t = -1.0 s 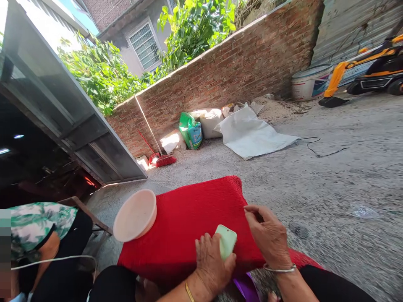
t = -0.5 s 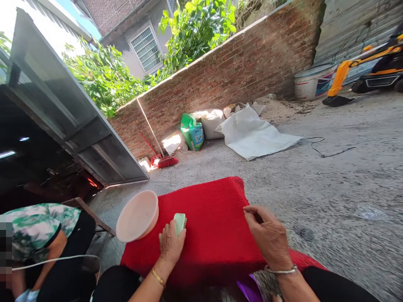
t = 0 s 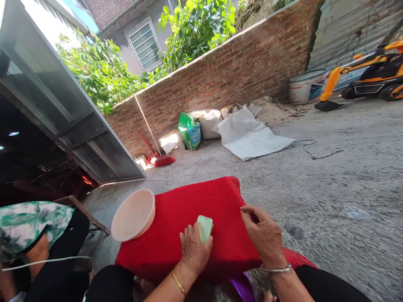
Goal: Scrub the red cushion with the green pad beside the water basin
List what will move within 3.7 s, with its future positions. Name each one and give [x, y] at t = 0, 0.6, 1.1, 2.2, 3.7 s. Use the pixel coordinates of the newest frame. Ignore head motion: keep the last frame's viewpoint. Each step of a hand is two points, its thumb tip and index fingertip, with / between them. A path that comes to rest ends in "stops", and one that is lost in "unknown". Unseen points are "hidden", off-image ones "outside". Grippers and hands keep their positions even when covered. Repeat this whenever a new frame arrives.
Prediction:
light green scrub brush: [204, 229] [177, 233] [197, 245] [207, 234] [217, 245]
left hand: [206, 239]/[198, 225] [177, 240]/[172, 229] [198, 257]/[190, 240] [209, 245]/[199, 229] [217, 259]/[207, 239]

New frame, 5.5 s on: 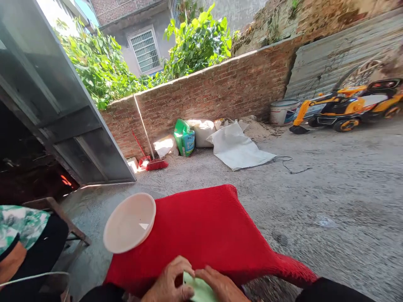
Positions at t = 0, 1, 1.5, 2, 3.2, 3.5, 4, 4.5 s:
light green scrub brush: [199, 290] [274, 240] [205, 239] [271, 230] [238, 218] [196, 227] [220, 220] hidden
left hand: [192, 285]/[192, 272] [179, 251]/[180, 237] [179, 250]/[179, 237] [177, 250]/[179, 237] [177, 247]/[178, 236] [179, 246]/[178, 235] stops
right hand: [208, 301]/[193, 272] [267, 241]/[268, 236] [208, 253]/[202, 239] [263, 232]/[270, 229] [234, 225]/[236, 220] [200, 239]/[196, 230] [222, 228]/[222, 222] unknown

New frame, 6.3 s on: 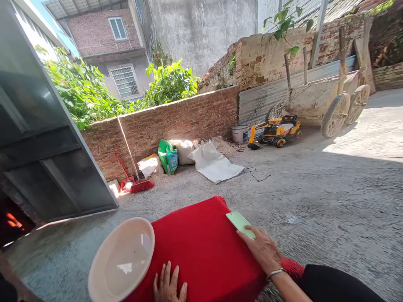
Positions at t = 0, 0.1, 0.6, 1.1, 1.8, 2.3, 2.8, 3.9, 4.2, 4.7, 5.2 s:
light green scrub brush: [241, 225] [227, 226] [217, 226] [214, 240] [193, 272] [242, 236] [181, 269] [195, 278] [241, 255] outside [259, 269]
left hand: [178, 279]/[177, 267] [178, 279]/[177, 266] [178, 280]/[177, 267] [177, 280]/[177, 266] [177, 281]/[176, 266] [178, 281]/[176, 266] outside/[160, 281] outside/[159, 282] stops
right hand: [240, 230]/[241, 228] [228, 233]/[229, 229] [219, 234]/[219, 229] [216, 250]/[216, 245] [200, 283]/[196, 275] [242, 242]/[243, 241] [185, 282]/[184, 275] [201, 296]/[198, 285] [242, 264]/[242, 262] outside [255, 278]/[256, 275]

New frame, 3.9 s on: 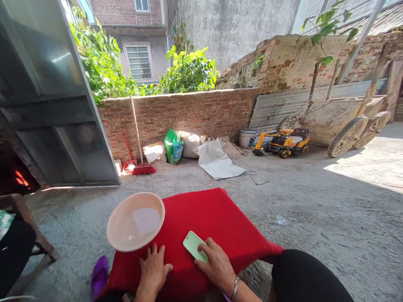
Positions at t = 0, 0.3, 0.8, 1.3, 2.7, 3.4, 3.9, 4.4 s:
light green scrub brush: [196, 247] [239, 237] [195, 267] [254, 249] [191, 221] [182, 217] [201, 213] [220, 208]
left hand: [165, 267]/[162, 246] [165, 267]/[162, 246] [164, 266]/[162, 246] [167, 267]/[164, 246] [168, 272]/[169, 251] [172, 273]/[169, 247] [173, 271]/[169, 246] [175, 268]/[169, 244]
right hand: [200, 260]/[198, 253] [238, 244]/[238, 242] [201, 284]/[199, 272] [249, 255]/[250, 253] [194, 228]/[193, 224] [186, 220]/[187, 217] unknown

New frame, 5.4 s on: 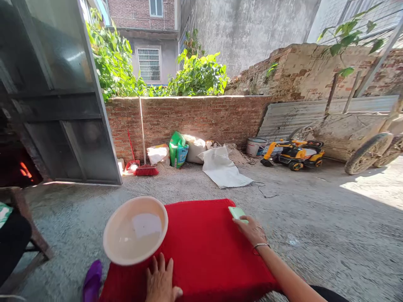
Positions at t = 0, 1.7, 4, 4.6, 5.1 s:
light green scrub brush: hidden [182, 215] [210, 237] [173, 247] [195, 240]
left hand: [174, 290]/[169, 259] [177, 290]/[171, 259] [142, 265]/[148, 267] [144, 254]/[150, 259] [143, 252]/[150, 255]

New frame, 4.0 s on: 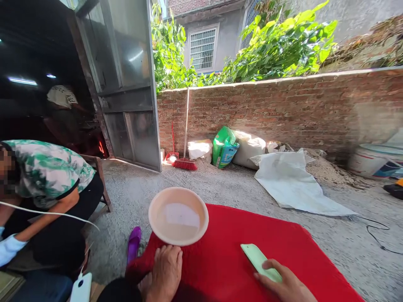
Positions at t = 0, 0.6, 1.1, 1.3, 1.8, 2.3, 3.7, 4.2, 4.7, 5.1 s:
light green scrub brush: [261, 263] [208, 250] [237, 255] [223, 256] [218, 248] [239, 242] [248, 213] [361, 270] [364, 286] [368, 301]
left hand: [175, 251]/[181, 256] [179, 243]/[185, 251] [179, 241]/[185, 247] [174, 236]/[181, 237] [200, 258]/[206, 264] [205, 260]/[207, 249] [199, 265]/[203, 256] [194, 260]/[198, 252] [188, 255]/[192, 249] [190, 257]/[192, 249]
right hand: [249, 264]/[254, 265] [205, 245]/[208, 249] [232, 250]/[235, 252] [225, 251]/[226, 250] [216, 260]/[216, 250] [241, 251]/[237, 243] [250, 221]/[246, 213] [353, 270]/[347, 267] unknown

